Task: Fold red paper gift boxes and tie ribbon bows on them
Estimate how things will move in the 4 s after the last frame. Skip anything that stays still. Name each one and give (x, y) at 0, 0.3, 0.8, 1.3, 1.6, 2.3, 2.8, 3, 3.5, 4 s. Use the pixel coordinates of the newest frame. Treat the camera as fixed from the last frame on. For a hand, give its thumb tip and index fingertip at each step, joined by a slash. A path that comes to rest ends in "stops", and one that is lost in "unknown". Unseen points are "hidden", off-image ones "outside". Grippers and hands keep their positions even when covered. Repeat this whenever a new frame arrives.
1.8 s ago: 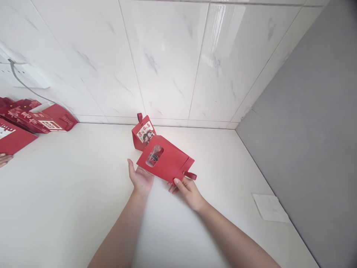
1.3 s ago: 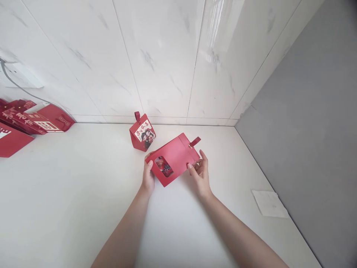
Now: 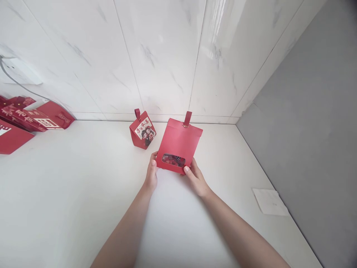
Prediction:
red gift box with clear window and loop handle: (178, 147) (172, 151) (167, 147) (173, 145) (175, 149) (180, 154) (180, 156) (182, 154) (183, 154) (180, 151)
left hand: (154, 160)/(161, 151) (156, 159)/(163, 151) (153, 154)/(162, 149) (162, 158)/(158, 146) (171, 168)/(165, 147) (173, 167)/(168, 150) (159, 158)/(161, 150) (152, 156)/(163, 152) (153, 156)/(164, 151) (169, 163)/(165, 151)
right hand: (185, 166)/(182, 156) (189, 165)/(188, 149) (190, 164)/(187, 151) (181, 169)/(182, 155) (182, 169)/(183, 154) (194, 162)/(183, 166) (183, 166)/(184, 160) (184, 165)/(184, 164) (184, 164)/(184, 163) (185, 164)/(184, 156)

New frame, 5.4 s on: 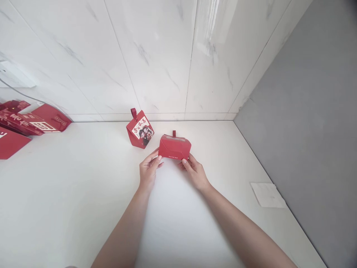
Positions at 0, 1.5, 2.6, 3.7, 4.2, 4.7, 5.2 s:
red gift box with clear window and loop handle: (175, 147) (177, 144) (178, 150) (186, 161) (182, 153) (179, 149) (183, 150)
left hand: (161, 157)/(159, 150) (168, 162)/(158, 146) (173, 166)/(166, 154) (181, 176)/(176, 157) (175, 170)/(170, 152) (164, 163)/(162, 148) (163, 165)/(167, 151)
right hand: (185, 159)/(180, 155) (185, 166)/(195, 144) (186, 162)/(193, 145) (190, 164)/(192, 152) (188, 157)/(187, 149) (199, 154)/(200, 143) (201, 156)/(213, 140)

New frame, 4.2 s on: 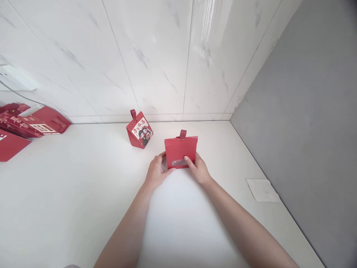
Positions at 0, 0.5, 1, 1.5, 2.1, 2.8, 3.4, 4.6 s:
red gift box with clear window and loop handle: (181, 152) (177, 147) (181, 149) (181, 149) (182, 153) (183, 158) (183, 158) (174, 149)
left hand: (173, 168)/(169, 152) (163, 162)/(161, 147) (162, 164)/(165, 150) (164, 163)/(164, 148) (170, 165)/(162, 150) (172, 165)/(174, 154) (174, 166)/(173, 154) (175, 167)/(168, 159)
right hand: (186, 156)/(185, 149) (197, 152)/(198, 142) (198, 154)/(210, 138) (196, 155)/(204, 139) (210, 149)/(198, 140) (186, 165)/(182, 160) (187, 164)/(183, 159) (186, 167)/(182, 153)

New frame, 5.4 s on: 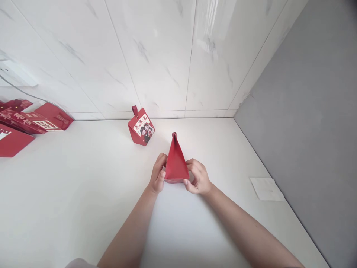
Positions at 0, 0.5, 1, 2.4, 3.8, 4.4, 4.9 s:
red gift box with clear window and loop handle: (176, 161) (180, 159) (177, 148) (176, 144) (178, 148) (184, 145) (182, 144)
left hand: (164, 171)/(170, 169) (172, 168)/(166, 176) (176, 165)/(169, 174) (169, 164)/(168, 165) (173, 166)/(169, 169) (173, 158)/(169, 144) unknown
right hand: (184, 179)/(184, 173) (185, 174)/(187, 174) (186, 159)/(190, 168) (184, 162)/(185, 164) (180, 166)/(183, 174) (193, 150)/(192, 141) (195, 150)/(186, 145)

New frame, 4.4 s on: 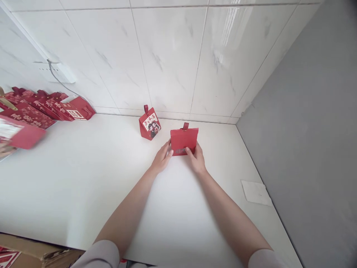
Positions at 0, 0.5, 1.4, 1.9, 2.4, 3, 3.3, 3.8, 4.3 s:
right hand: (190, 147)/(191, 139) (192, 147)/(185, 142) (191, 145)/(185, 143) (189, 146)/(184, 142) (176, 158)/(182, 144) (186, 148)/(183, 155) (192, 146)/(183, 157) (182, 150)/(181, 150) (180, 151)/(181, 149)

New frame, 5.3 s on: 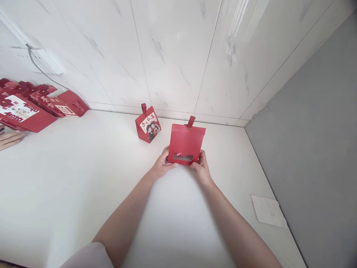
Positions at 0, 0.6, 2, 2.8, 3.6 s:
red gift box with clear window and loop handle: (186, 144) (182, 143) (180, 143) (176, 145) (175, 145)
left hand: (179, 164)/(178, 147) (178, 162)/(175, 147) (170, 150)/(171, 145) (171, 155)/(163, 139) (177, 160)/(169, 144)
right hand: (193, 165)/(195, 154) (191, 166)/(194, 156) (190, 155)/(191, 160) (187, 160)/(191, 159) (176, 173)/(178, 154)

